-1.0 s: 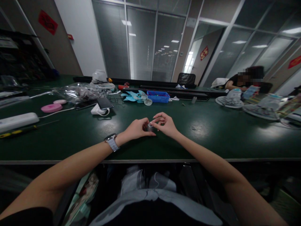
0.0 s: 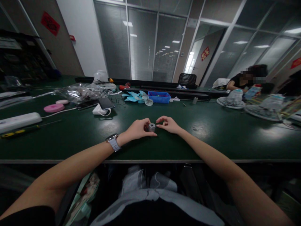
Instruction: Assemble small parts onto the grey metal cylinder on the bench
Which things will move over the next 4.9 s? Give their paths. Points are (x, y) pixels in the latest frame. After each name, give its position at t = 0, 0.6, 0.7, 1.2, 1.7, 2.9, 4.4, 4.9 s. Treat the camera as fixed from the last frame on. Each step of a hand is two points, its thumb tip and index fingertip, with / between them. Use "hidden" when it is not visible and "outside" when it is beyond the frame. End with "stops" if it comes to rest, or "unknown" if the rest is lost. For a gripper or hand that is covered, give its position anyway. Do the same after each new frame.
small screw: (156, 125) (155, 119) (152, 121) (152, 123) (150, 124) (150, 122) (150, 123) hidden
right hand: (157, 126)/(156, 122) (156, 120)/(154, 119) (154, 121)/(152, 121) (152, 123)/(153, 124) (151, 124)/(150, 124) (153, 123)/(152, 117) (151, 125)/(152, 117) (157, 126)/(157, 121)

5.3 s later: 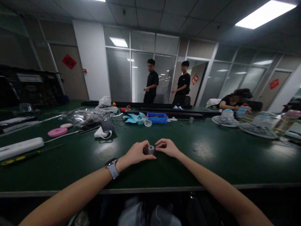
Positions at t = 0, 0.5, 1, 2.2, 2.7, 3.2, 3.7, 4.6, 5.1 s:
small screw: (155, 148) (148, 146) (149, 146) hidden hidden hidden hidden hidden hidden
small screw: hidden hidden hidden hidden (154, 141) (150, 145) (150, 146) hidden hidden
right hand: (156, 149)/(156, 144) (149, 148)/(151, 143) (150, 148)/(151, 143) (161, 154)/(156, 145) (157, 143)/(157, 136) (152, 146)/(152, 141) (151, 148)/(152, 140) (159, 151)/(157, 144) (157, 146)/(157, 136)

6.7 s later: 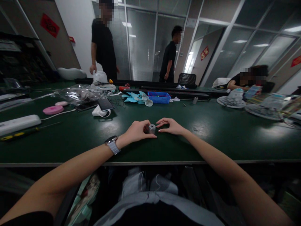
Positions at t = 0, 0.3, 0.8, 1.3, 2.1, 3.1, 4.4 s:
small screw: hidden (156, 120) (150, 124) (150, 123) hidden hidden hidden
right hand: (159, 132)/(157, 124) (157, 123)/(158, 117) (152, 125)/(152, 120) (153, 123)/(153, 119) (159, 121)/(160, 115) (152, 125)/(153, 122) (152, 126)/(153, 121)

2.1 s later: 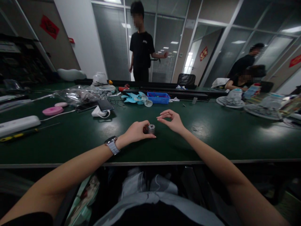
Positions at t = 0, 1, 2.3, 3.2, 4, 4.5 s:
right hand: (158, 121)/(160, 116) (151, 126)/(153, 122) (151, 126)/(152, 121) (158, 128)/(157, 122) (152, 125)/(152, 122) (152, 127)/(153, 120)

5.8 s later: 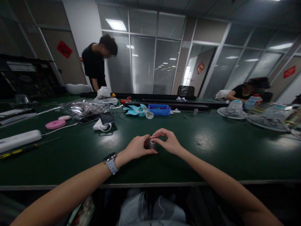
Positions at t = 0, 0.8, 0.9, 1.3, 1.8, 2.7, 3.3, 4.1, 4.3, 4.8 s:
right hand: (153, 140)/(154, 136) (153, 142)/(154, 135) (153, 141)/(154, 134) (160, 139)/(161, 134) (160, 138)/(161, 133) (154, 142)/(155, 134) (161, 145)/(159, 138) (154, 143)/(155, 137) stops

